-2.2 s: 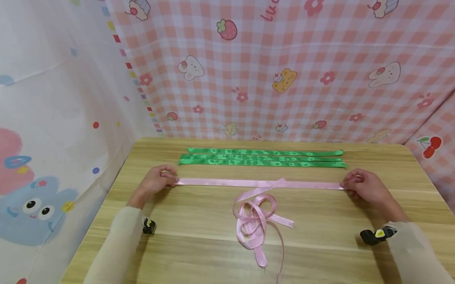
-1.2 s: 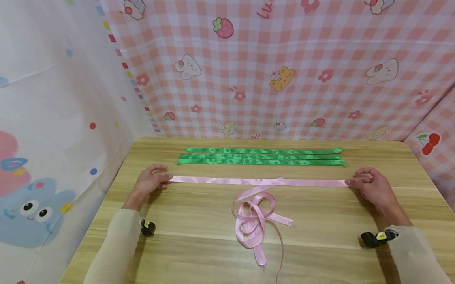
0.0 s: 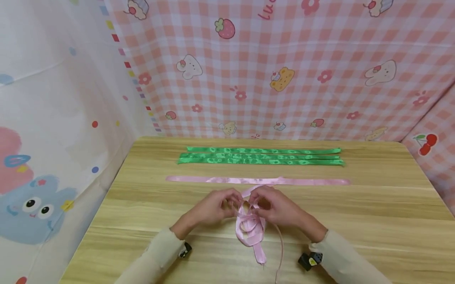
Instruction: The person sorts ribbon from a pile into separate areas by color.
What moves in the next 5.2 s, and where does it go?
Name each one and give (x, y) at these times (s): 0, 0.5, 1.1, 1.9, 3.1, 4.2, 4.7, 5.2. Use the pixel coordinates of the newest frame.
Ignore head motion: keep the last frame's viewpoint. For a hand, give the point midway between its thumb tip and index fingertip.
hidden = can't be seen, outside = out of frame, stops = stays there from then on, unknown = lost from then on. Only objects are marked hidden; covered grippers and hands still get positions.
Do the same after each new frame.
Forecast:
pink satin ribbon: hidden (246, 211) (254, 199) (256, 185) (263, 191) (263, 196) (264, 186) (260, 184)
left hand: (238, 205) (242, 201) (239, 186) (221, 177) (188, 180) (175, 183) (170, 178) (167, 175)
right hand: (249, 204) (248, 209) (267, 197) (289, 182) (338, 188) (352, 193) (357, 182) (347, 181)

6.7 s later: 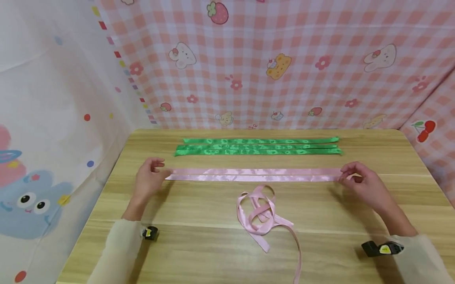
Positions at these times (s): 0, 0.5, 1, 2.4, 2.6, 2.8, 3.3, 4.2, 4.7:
pink satin ribbon: (274, 221) (278, 221) (279, 214) (272, 180) (270, 179) (266, 177) (260, 176) (258, 187) (259, 192)
left hand: (170, 165) (240, 188) (270, 201) (237, 168) (231, 165) (217, 162) (188, 166) (161, 173) (161, 180)
right hand: (333, 173) (280, 215) (281, 209) (318, 178) (318, 176) (324, 174) (329, 174) (347, 186) (353, 189)

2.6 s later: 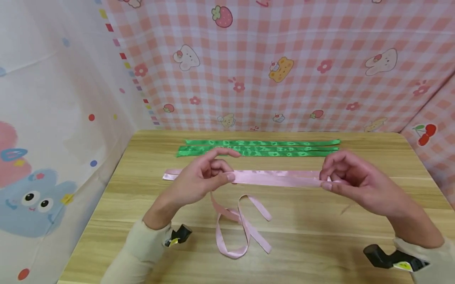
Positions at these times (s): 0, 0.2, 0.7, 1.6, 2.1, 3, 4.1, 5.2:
pink satin ribbon: (272, 180) (269, 178) (262, 177) (260, 188) (261, 193) (259, 184) stops
left hand: (234, 166) (220, 162) (192, 166) (164, 173) (163, 181) (164, 176) (166, 176) (215, 195)
right hand: (320, 178) (326, 175) (330, 175) (348, 187) (354, 191) (351, 177) (349, 178) (269, 211)

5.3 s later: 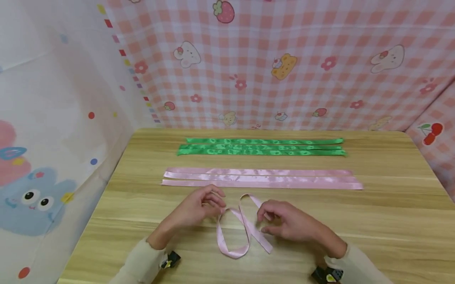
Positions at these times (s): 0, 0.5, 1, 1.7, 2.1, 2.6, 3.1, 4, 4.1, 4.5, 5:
pink satin ribbon: (230, 254) (234, 252) (253, 223) (251, 208) (251, 201) (253, 200) (257, 203) (259, 204) (261, 206) (260, 203) (263, 193)
left hand: (222, 201) (235, 228) (246, 217) (228, 196) (214, 189) (185, 188) (171, 190) (164, 191) (163, 192) (161, 191) (162, 183)
right hand: (259, 222) (247, 242) (258, 214) (272, 201) (282, 195) (311, 194) (335, 199) (353, 202) (355, 203) (360, 201) (360, 189)

